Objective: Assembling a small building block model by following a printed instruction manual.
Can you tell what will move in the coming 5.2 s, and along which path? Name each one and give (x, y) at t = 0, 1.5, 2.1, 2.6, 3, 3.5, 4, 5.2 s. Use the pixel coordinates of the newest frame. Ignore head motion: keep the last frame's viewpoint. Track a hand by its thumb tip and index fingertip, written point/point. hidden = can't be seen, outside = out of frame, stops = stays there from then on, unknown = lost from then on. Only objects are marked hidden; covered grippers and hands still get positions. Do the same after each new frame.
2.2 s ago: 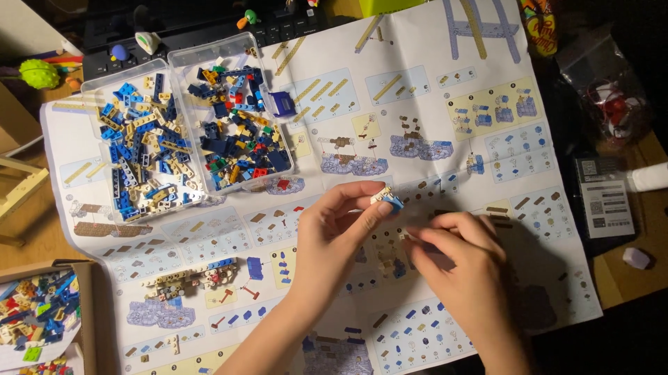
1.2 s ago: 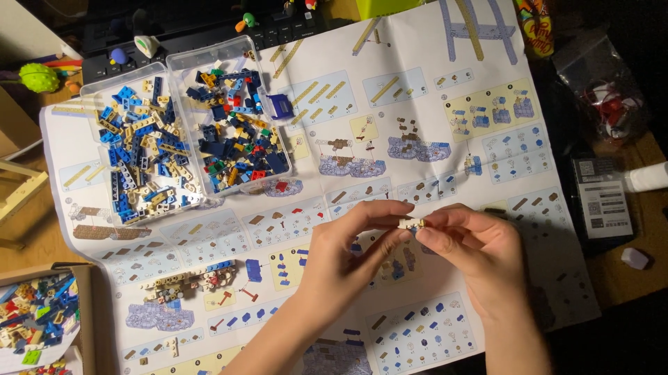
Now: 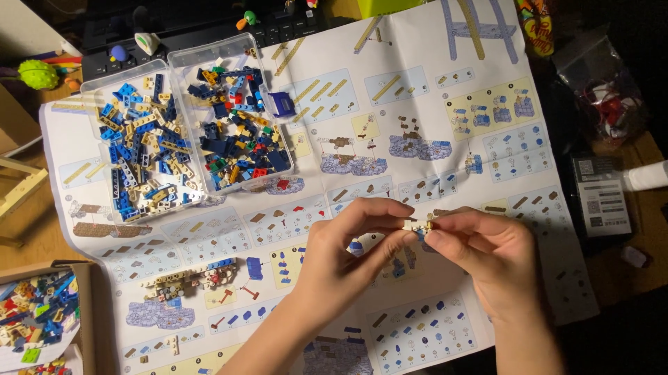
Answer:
blue and cream block subassembly: (416, 229) (420, 228) (422, 230) (424, 231) (418, 229) (367, 197) (370, 198) (414, 219)
left hand: (411, 242)/(405, 215) (415, 235)/(411, 225) (415, 235)/(416, 222) (412, 240)/(418, 229) (412, 233)/(414, 231) (364, 198)/(367, 199) (370, 195)/(374, 198) (411, 232)/(421, 203)
right hand: (432, 241)/(437, 226) (412, 232)/(428, 214) (420, 234)/(429, 218) (414, 240)/(431, 218) (416, 238)/(424, 217) (408, 284)/(413, 260) (411, 281)/(411, 270) (419, 235)/(424, 217)

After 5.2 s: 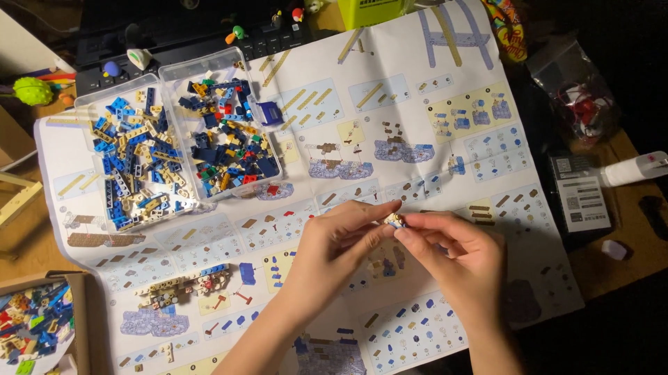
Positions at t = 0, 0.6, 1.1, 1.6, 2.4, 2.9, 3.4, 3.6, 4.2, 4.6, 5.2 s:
blue and cream block subassembly: (395, 221) (392, 216) (362, 191) (365, 198) (359, 193) (350, 197) (357, 193) (358, 194) (391, 214) (398, 221) (401, 225)
cream brick: hidden (373, 254) (375, 266) (407, 232) (373, 250) (370, 250) (371, 256) (380, 247) (419, 218) stops
left hand: (390, 233)/(400, 204) (386, 226)/(391, 203) (356, 199)/(359, 177) (359, 206)/(364, 190) (354, 196)/(362, 192) (347, 195)/(355, 198) (353, 194)/(360, 187) (354, 197)/(363, 181) (387, 226)/(389, 209) (394, 235)/(399, 213) (396, 238)/(400, 215)
right hand: (400, 237)/(405, 219) (399, 236)/(405, 216) (379, 268)/(382, 255) (406, 245)/(407, 227) (372, 257)/(370, 246) (369, 259)/(367, 248) (369, 259)/(363, 253) (379, 249)/(374, 237) (427, 228)/(427, 209) stops

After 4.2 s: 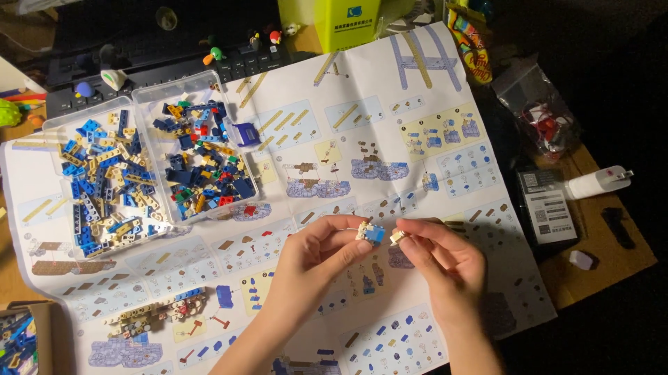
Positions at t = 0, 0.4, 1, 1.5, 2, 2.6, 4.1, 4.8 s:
blue and cream block subassembly: (371, 232) (377, 239) (380, 244) (381, 244) (381, 244) (382, 244) (380, 247) (376, 243)
left hand: (367, 245)/(369, 227) (373, 254)/(378, 231) (375, 257)/(379, 234) (375, 258)/(380, 234) (374, 257)/(379, 233) (375, 257)/(381, 235) (375, 254)/(384, 236) (372, 251)/(379, 231)

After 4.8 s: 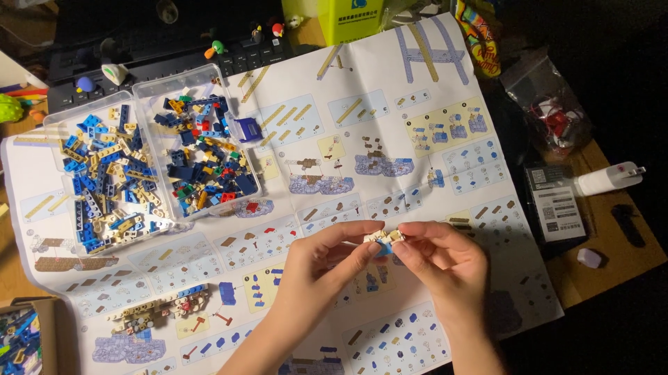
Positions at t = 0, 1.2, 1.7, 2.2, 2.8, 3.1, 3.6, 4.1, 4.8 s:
left hand: (375, 249)/(383, 229) (376, 252)/(382, 229) (377, 251)/(377, 230) (377, 252)/(380, 233) (375, 250)/(380, 237) (376, 248)/(379, 236) (374, 248)/(378, 234) (377, 249)/(384, 240) (375, 254)/(378, 249)

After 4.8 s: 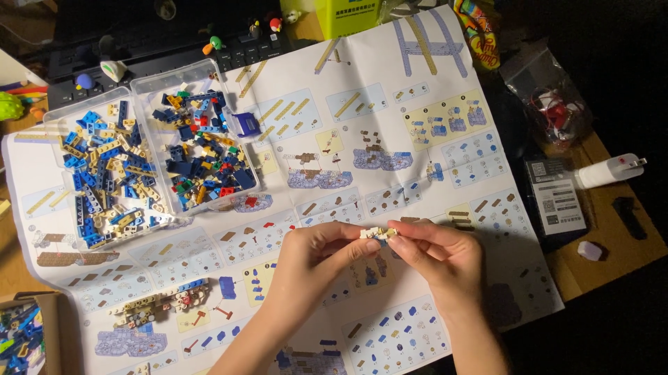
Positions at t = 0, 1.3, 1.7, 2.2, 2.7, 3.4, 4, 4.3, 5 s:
blue and cream block subassembly: (376, 235) (378, 237) (381, 234) (378, 235) (337, 206) (336, 204) (344, 209) (351, 214) (359, 215)
small light blue brick: (372, 276) (372, 276) (372, 276) (372, 276) (372, 276) (376, 204) (381, 211) (381, 211) (379, 216)
left hand: (374, 246)/(377, 242) (377, 249)/(374, 241) (379, 242)/(385, 254) (377, 245)/(378, 255) (344, 215)/(341, 210) (342, 209)/(352, 214) (351, 217)/(357, 219) (356, 222)/(363, 220) (361, 228)/(366, 220)
right hand: (393, 244)/(397, 226) (393, 241)/(390, 227) (412, 223)/(393, 221) (397, 234)/(389, 228) (372, 294)/(375, 269) (379, 212)/(379, 204) (388, 216)/(387, 196) stops

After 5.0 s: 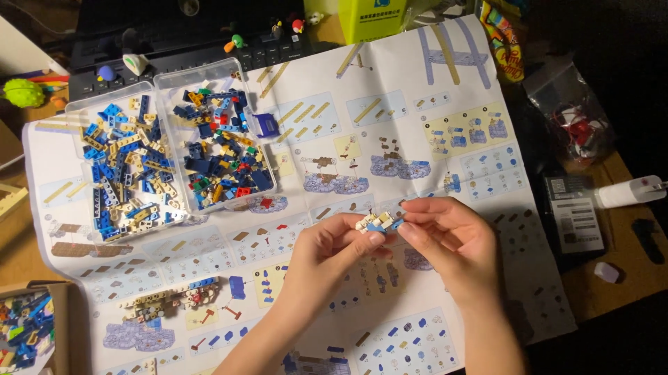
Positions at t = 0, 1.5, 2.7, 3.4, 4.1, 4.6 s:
blue and cream block subassembly: (376, 223) (375, 228) (390, 231) (393, 241) (386, 217) (374, 255)
small light blue brick: (396, 225) (389, 231) (401, 226) (403, 239) (393, 208) hidden
left hand: (378, 237)/(382, 229) (381, 240)/(380, 241) (381, 239)/(391, 252) (385, 243)/(393, 262) (375, 232)/(399, 227) (362, 279)/(379, 273)
right hand: (403, 230)/(406, 209) (395, 237)/(412, 234) (387, 236)/(394, 209) (385, 249)/(394, 221) (385, 241)/(395, 195) (374, 269)/(372, 238)

